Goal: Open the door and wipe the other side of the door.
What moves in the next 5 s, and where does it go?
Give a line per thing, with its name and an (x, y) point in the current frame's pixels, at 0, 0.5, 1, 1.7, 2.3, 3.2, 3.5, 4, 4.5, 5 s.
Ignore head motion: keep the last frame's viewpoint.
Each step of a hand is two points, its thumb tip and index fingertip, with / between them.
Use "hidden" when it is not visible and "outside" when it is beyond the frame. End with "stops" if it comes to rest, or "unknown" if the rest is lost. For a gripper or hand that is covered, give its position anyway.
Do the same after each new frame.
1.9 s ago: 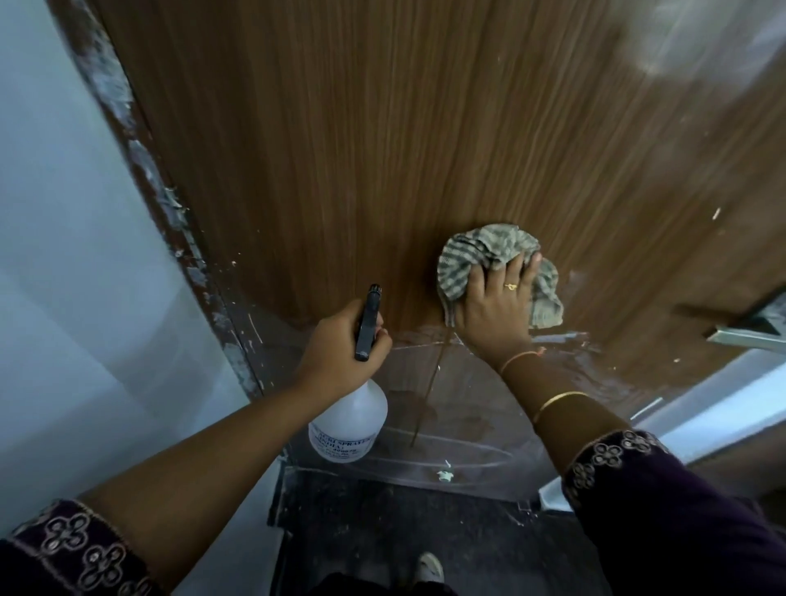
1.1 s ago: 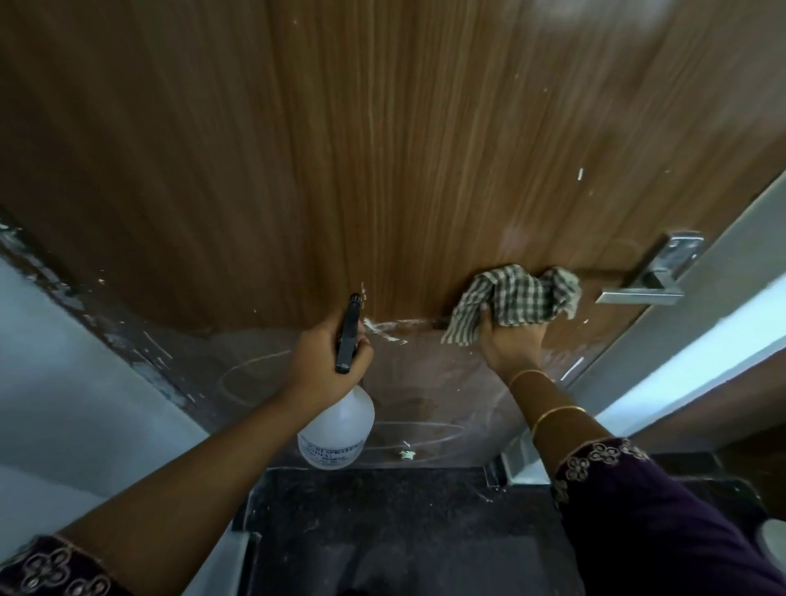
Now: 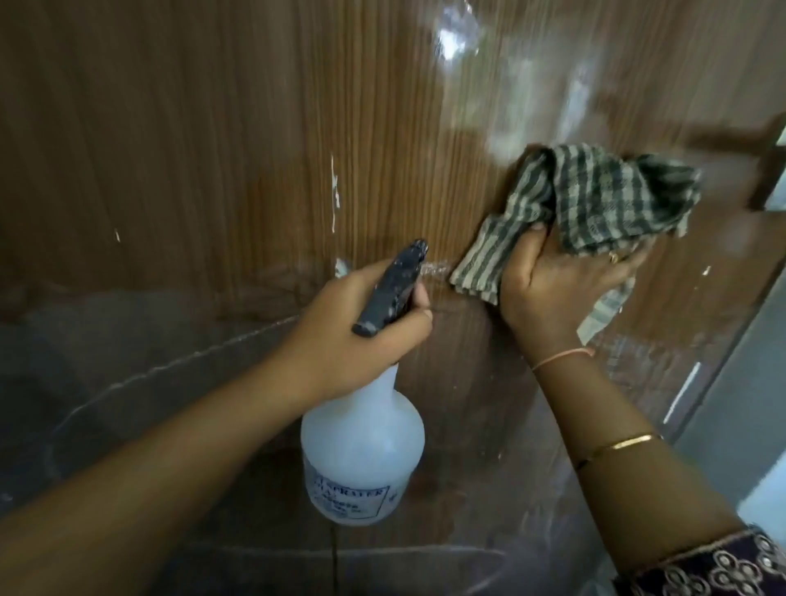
white spray bottle with black nozzle: (366, 412) (306, 526) (170, 543) outside outside outside outside outside outside outside
checkered cloth: (577, 221) (566, 233) (467, 270) (127, 276) (32, 257) (34, 384) (16, 394) outside (158, 349) (184, 357)
left hand: (430, 311)/(424, 312) (376, 419)/(351, 428) (222, 407)/(215, 434) outside outside outside outside outside outside outside
right hand: (534, 221)/(567, 191) (533, 241)/(598, 190) (435, 272)/(499, 238) (67, 314)/(74, 247) outside outside outside outside (100, 389)/(116, 327) (126, 391)/(146, 339)

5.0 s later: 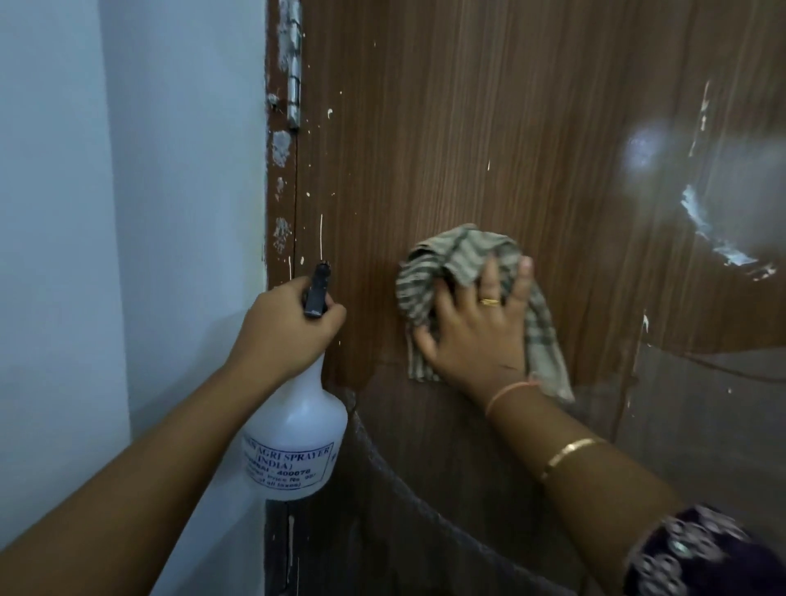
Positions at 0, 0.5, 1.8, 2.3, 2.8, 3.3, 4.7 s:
white spray bottle with black nozzle: (298, 402) (353, 437) (731, 500) outside outside outside outside
checkered cloth: (476, 297) (508, 338) outside outside outside outside outside
left hand: (335, 303)/(326, 318) (405, 329)/(395, 345) outside outside outside outside outside
right hand: (427, 316)/(449, 277) (475, 343)/(485, 311) outside outside outside outside outside

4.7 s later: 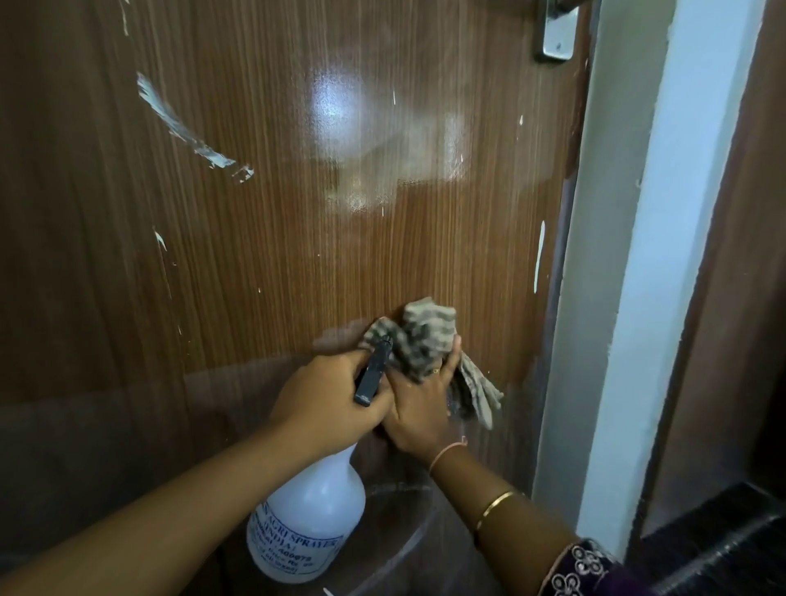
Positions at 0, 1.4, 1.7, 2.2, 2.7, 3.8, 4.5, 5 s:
white spray bottle with black nozzle: (319, 485) (233, 552) (193, 565) outside outside outside outside outside
checkered cloth: (427, 351) (502, 349) (410, 349) (349, 390) (294, 424) (136, 415) (81, 395) outside
left hand: (393, 378)/(374, 393) (294, 437)/(285, 449) (261, 443)/(245, 457) (158, 478)/(152, 477) (124, 511)/(116, 527) outside outside outside
right hand: (383, 360)/(375, 342) (464, 326)/(466, 323) (354, 337)/(360, 332) (309, 378)/(335, 350) (239, 417)/(248, 415) (47, 434)/(83, 428) (22, 420)/(25, 379) outside

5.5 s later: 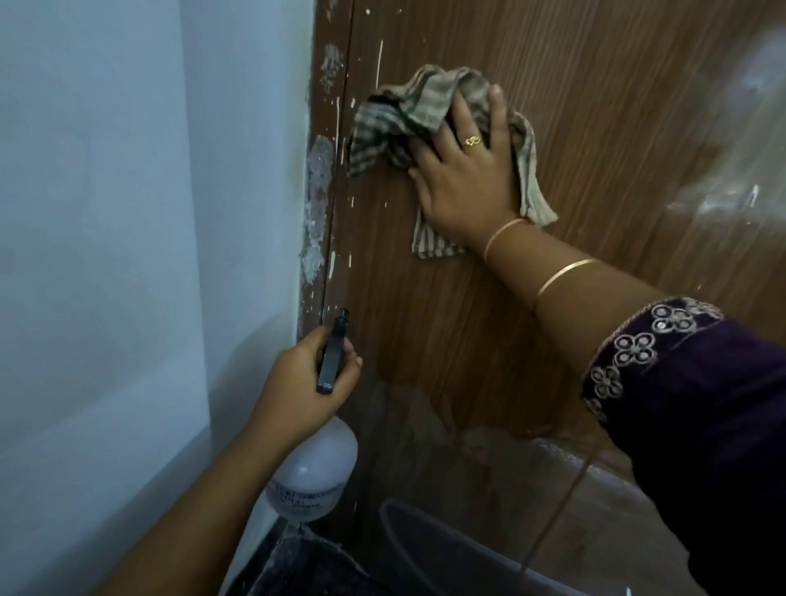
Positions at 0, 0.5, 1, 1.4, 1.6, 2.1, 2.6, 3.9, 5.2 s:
white spray bottle with black nozzle: (317, 442) (292, 432) (294, 443) (283, 506) (280, 497) (289, 500) (279, 522) (279, 542) (360, 541)
checkered cloth: (448, 145) (393, 359) (393, 95) (363, 404) (363, 385) (338, 254) (338, 404) (418, 482) (441, 446)
left hand: (357, 358)/(352, 354) (329, 336)/(317, 342) (320, 352)/(318, 351) (312, 413)/(306, 412) (306, 418)/(301, 414) (305, 414)/(303, 420) (299, 423)/(289, 437) (312, 451)/(303, 449) (393, 457)/(383, 450)
right hand: (418, 167)/(416, 126) (384, 378)/(371, 357) (364, 122)/(360, 87) (331, 432)/(329, 430) (344, 396)/(341, 380) (327, 265)/(319, 236) (313, 422)/(311, 414) (399, 484)/(402, 461) (422, 452)/(417, 426)

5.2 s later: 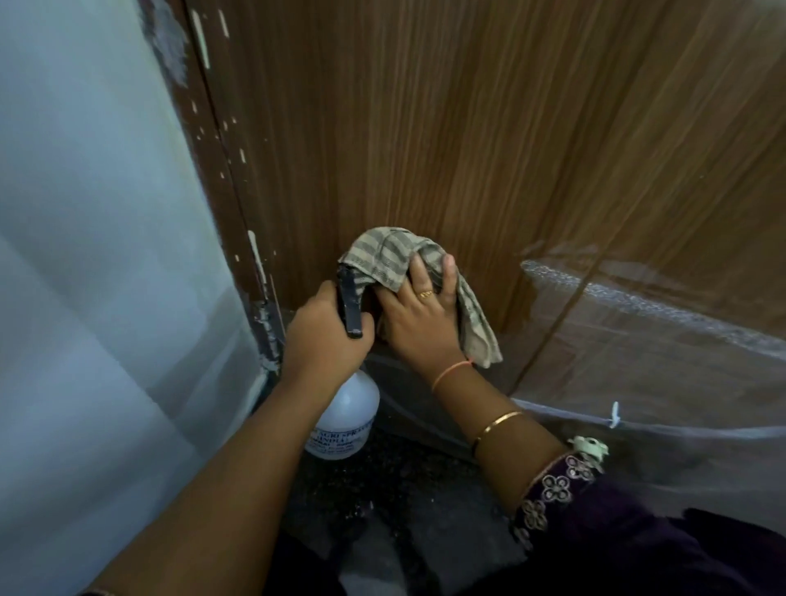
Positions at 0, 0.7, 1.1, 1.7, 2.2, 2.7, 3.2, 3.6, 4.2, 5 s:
white spray bottle with black nozzle: (340, 391) (450, 383) (438, 383) (497, 418) (603, 403) (655, 382) (679, 407) (671, 408) (667, 417) (612, 424)
checkered cloth: (415, 283) (580, 337) (521, 268) (588, 328) outside outside outside outside outside (750, 394)
left hand: (361, 303)/(349, 298) (481, 315)/(471, 307) (463, 298)/(453, 300) (542, 337)/(538, 335) (660, 340)/(658, 325) (704, 319)/(726, 311) (729, 343)/(755, 337) (716, 349)/(741, 344) (723, 371)/(730, 360) (665, 394)/(659, 383)
right hand: (394, 293)/(385, 268) (554, 345)/(563, 330) (489, 280)/(481, 252) (553, 337)/(553, 325) outside outside outside outside outside (750, 363)/(760, 366)

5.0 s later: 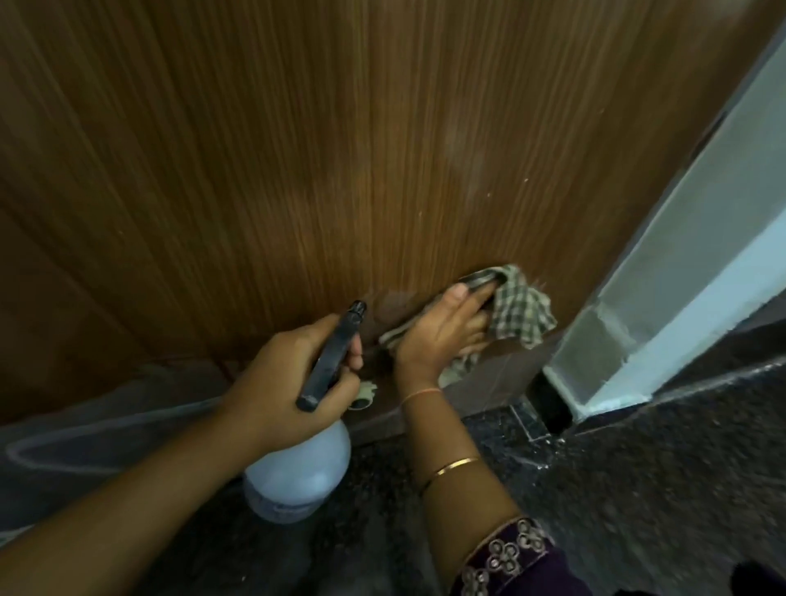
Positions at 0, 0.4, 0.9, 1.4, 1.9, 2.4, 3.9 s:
white spray bottle with black nozzle: (305, 445) (291, 468) (179, 543) (179, 589) (163, 576) (252, 545) (365, 500)
checkered cloth: (485, 317) (537, 320) (364, 346) (489, 325) (353, 352) (479, 369) (516, 369)
left hand: (362, 373)/(364, 357) (339, 394)/(347, 382) (247, 438)/(258, 415) (284, 458)/(277, 461) (254, 454)/(250, 442) (330, 449)/(332, 439) (428, 432)/(419, 427)
right hand: (467, 287)/(493, 281) (566, 287)/(585, 290) (269, 355)/(300, 320) (507, 283)/(521, 297) (274, 346)/(307, 317) (499, 324)/(474, 327) (543, 340)/(545, 350)

